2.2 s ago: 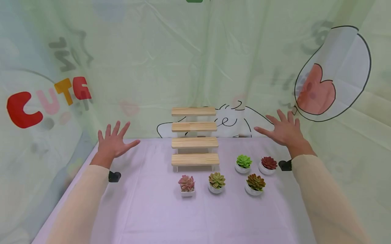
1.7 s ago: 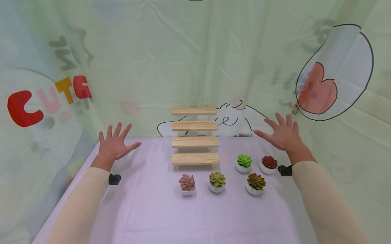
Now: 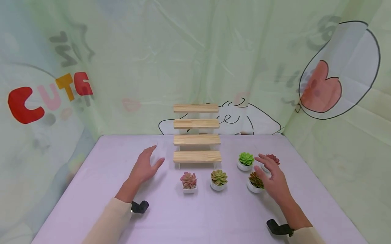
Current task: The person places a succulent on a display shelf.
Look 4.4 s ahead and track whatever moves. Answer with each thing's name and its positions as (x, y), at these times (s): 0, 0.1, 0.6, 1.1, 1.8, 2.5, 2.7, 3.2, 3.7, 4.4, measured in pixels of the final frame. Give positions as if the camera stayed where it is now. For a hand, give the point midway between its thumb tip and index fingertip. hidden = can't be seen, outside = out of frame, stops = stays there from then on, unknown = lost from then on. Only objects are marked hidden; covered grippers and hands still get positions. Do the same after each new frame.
olive-brown succulent in round white pot: (255, 182) (255, 182) (255, 182) (257, 181) (258, 182) (256, 181) (253, 179) (242, 170) (231, 160) (220, 147)
left hand: (169, 153) (171, 153) (180, 153) (184, 153) stops
right hand: (263, 162) (262, 165) (263, 174) (263, 177) (263, 181) (260, 179) (259, 178) (249, 169) (239, 159) (228, 148)

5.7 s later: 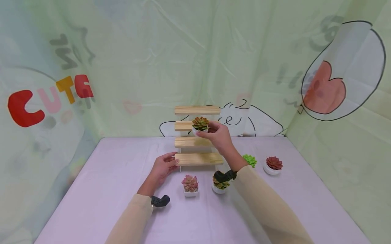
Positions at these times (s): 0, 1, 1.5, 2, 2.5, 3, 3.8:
olive-brown succulent in round white pot: (200, 126) (187, 106) (185, 104) stops
right hand: (209, 128) (196, 108) (194, 105) (194, 104) (197, 105) (209, 112) (236, 140)

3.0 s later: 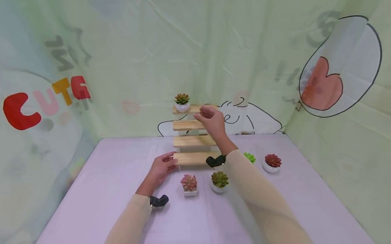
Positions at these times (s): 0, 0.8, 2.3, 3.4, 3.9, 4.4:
right hand: (207, 111) (234, 138) (285, 156) (281, 162) stops

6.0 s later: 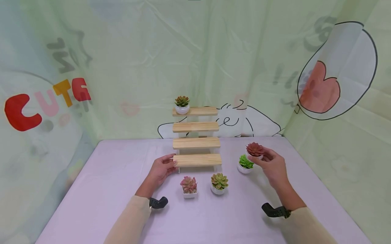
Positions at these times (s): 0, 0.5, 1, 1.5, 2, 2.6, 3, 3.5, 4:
dark red succulent in round white pot: (255, 152) (244, 146) (237, 143) (230, 138) (223, 131) (216, 120) (212, 110) (208, 104) (207, 103)
right hand: (263, 150) (252, 145) (245, 142) (238, 137) (231, 130) (225, 119) (221, 111) (217, 104) (216, 103)

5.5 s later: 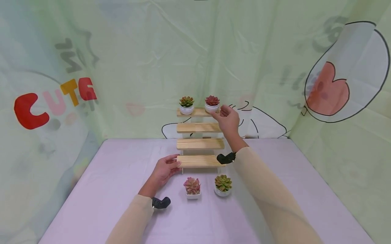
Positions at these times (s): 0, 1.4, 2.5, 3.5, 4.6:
right hand: (225, 109) (254, 148) (259, 166) stops

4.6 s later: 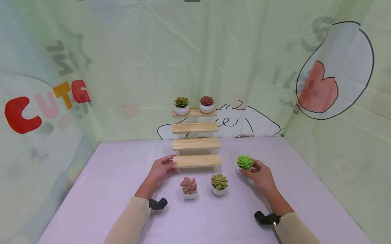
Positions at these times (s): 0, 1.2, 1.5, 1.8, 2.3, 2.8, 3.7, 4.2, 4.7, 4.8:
bright green succulent in round white pot: (245, 165) (231, 155) (226, 152) (222, 149) (215, 144) (206, 139) (187, 125) (184, 122) stops
right hand: (252, 164) (239, 154) (235, 152) (231, 150) (224, 144) (215, 138) (196, 126) (193, 123) stops

